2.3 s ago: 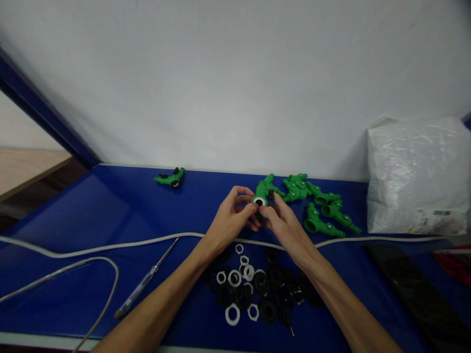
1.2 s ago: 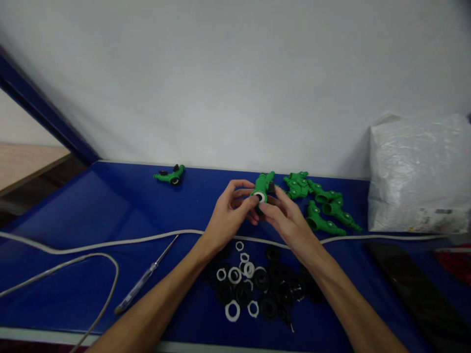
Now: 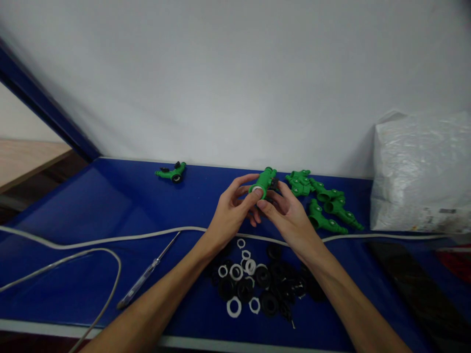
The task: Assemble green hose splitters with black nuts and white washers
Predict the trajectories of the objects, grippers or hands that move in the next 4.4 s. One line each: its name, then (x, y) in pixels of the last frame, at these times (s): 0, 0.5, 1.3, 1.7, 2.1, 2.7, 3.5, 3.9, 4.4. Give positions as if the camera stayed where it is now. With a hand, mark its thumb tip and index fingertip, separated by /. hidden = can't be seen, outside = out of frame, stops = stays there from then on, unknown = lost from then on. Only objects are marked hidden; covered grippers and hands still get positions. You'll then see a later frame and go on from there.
green hose splitter: (264, 182) (264, 184) (267, 188) (269, 189) (266, 187) (265, 191) (264, 193) stops
large white washer: (258, 191) (255, 191) (259, 193) (264, 193) (264, 193) (265, 200) (265, 201) (265, 200) hidden
left hand: (265, 190)/(261, 177) (262, 188)/(264, 178) (263, 189)/(270, 178) (273, 206)/(272, 180) (266, 205)/(269, 178) (267, 208)/(271, 179) (268, 211)/(271, 178) (267, 210)/(268, 177) (267, 213)/(269, 182)
right hand: (256, 199)/(259, 184) (258, 197)/(261, 183) (266, 191)/(263, 186) (272, 186)/(265, 185) (263, 193)/(259, 185) (259, 198)/(257, 186) (261, 201)/(257, 190) (261, 197)/(254, 185) (257, 200)/(257, 191)

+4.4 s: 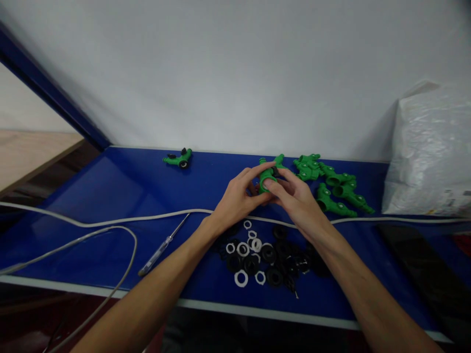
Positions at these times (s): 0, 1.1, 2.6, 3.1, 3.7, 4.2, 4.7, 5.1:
green hose splitter: (268, 177) (297, 169) (275, 176) (275, 171) (276, 168) (280, 174) (276, 181) (283, 175)
black threaded nut: hidden hidden (265, 167) (261, 166) (256, 173) (262, 177) (256, 182) (263, 176)
left hand: (274, 195)/(276, 164) (282, 237)/(292, 236) (264, 176)/(270, 165) (260, 171)/(264, 173) (257, 167)/(257, 172) (263, 173)/(264, 169) (258, 168)/(254, 190) (265, 175)/(263, 180)
right hand: (263, 181)/(264, 173) (307, 155)/(299, 159) (269, 175)/(269, 168) (278, 170)/(282, 165) (264, 185)/(274, 171) (270, 177)/(270, 175) (263, 189)/(265, 177) (267, 185)/(272, 173)

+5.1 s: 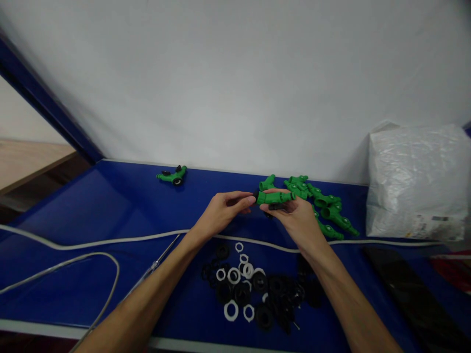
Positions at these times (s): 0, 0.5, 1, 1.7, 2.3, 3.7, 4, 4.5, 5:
green hose splitter: (274, 198) (272, 203) (275, 198) (272, 201) (270, 195) (245, 203) (243, 204) (245, 201) (243, 205)
black threaded nut: (255, 198) (252, 203) (258, 201) (255, 204) hidden (257, 211) (254, 207) (256, 210) hidden
left hand: (257, 198)/(256, 201) (254, 195)/(250, 210) (260, 205)/(262, 192) (258, 203)/(258, 198) (268, 215)/(265, 203) (255, 197)/(244, 185) (253, 197)/(242, 188) (254, 198)/(244, 186) (254, 189)/(246, 188)
right hand: (259, 207)/(264, 195) (257, 211)/(261, 197) (260, 206)/(264, 196) (259, 208)/(263, 199) (260, 201)/(272, 184) (246, 214)/(259, 224) (248, 212)/(255, 215) (250, 208)/(258, 225) (252, 204)/(259, 225)

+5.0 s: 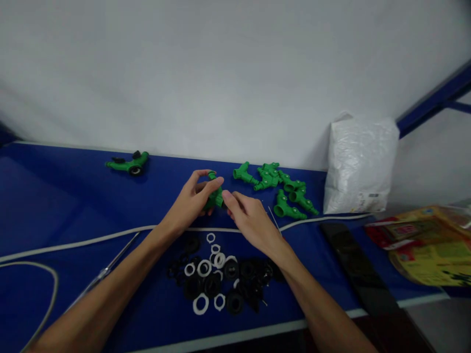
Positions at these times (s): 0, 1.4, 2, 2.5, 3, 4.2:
green hose splitter: (215, 194) (217, 194) (215, 194) (217, 192) (216, 190) (206, 189)
black threaded nut: hidden (225, 199) (227, 198) (227, 198) (226, 197) (216, 187)
small white washer: (216, 248) (216, 248) (216, 248) (216, 248) (216, 248) (221, 217)
left hand: (226, 177)/(219, 176) (223, 179)/(218, 178) (222, 178)/(218, 179) (221, 178)/(217, 176) (219, 175)/(217, 170) (207, 166)/(215, 175)
right hand: (224, 193)/(232, 214) (219, 200)/(228, 208) (217, 203)/(227, 207) (218, 200)/(227, 205) (223, 196)/(228, 220) (219, 217)/(224, 217)

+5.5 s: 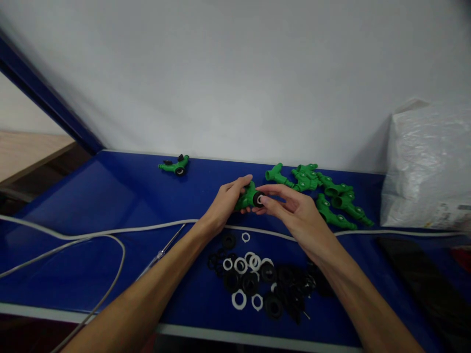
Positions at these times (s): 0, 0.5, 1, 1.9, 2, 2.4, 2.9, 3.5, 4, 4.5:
green hose splitter: (249, 195) (250, 196) (252, 192) (258, 183) stops
black threaded nut: (258, 199) (259, 201) (259, 200) (262, 190) (262, 190) (260, 192) (261, 188) (261, 189) (261, 188) (258, 191)
small white washer: (260, 200) (261, 201) (261, 197) (262, 190) stops
left hand: (254, 175)/(254, 193) (253, 176)/(255, 194) (253, 173)/(258, 185) (260, 192)/(260, 175) (259, 192)/(262, 176) (258, 192)/(265, 184) (265, 189)/(268, 186) (263, 188)/(269, 180) (260, 188)/(269, 178) (259, 187)/(265, 179)
right hand: (259, 198)/(255, 191) (258, 199)/(256, 194) (258, 199)/(258, 191) (259, 198)/(259, 176) (258, 199)/(258, 177) (258, 201)/(257, 181) (260, 198)/(260, 178) (259, 198)/(259, 179) (260, 196)/(260, 177) (257, 198)/(257, 180)

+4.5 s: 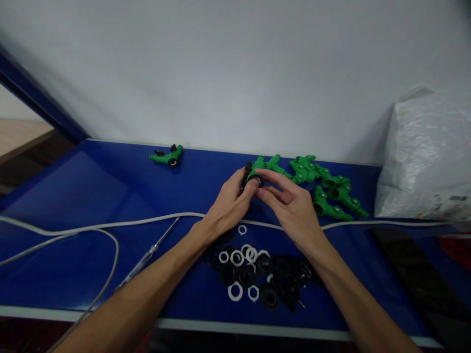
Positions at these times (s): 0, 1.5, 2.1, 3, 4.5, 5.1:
green hose splitter: (254, 173) (255, 181) (255, 177) (253, 175) (262, 167) (261, 166)
black threaded nut: (255, 182) (256, 192) (257, 189) (272, 183) (260, 174) (260, 175)
left hand: (256, 178)/(262, 170) (251, 174)/(258, 169) (253, 169)/(259, 179) (260, 175)/(263, 168) (260, 176)/(259, 156) (264, 175)/(263, 156)
right hand: (254, 190)/(255, 171) (255, 192)/(255, 181) (255, 192)/(253, 179) (268, 179)/(259, 169) (262, 181)/(264, 171) (263, 182)/(265, 172)

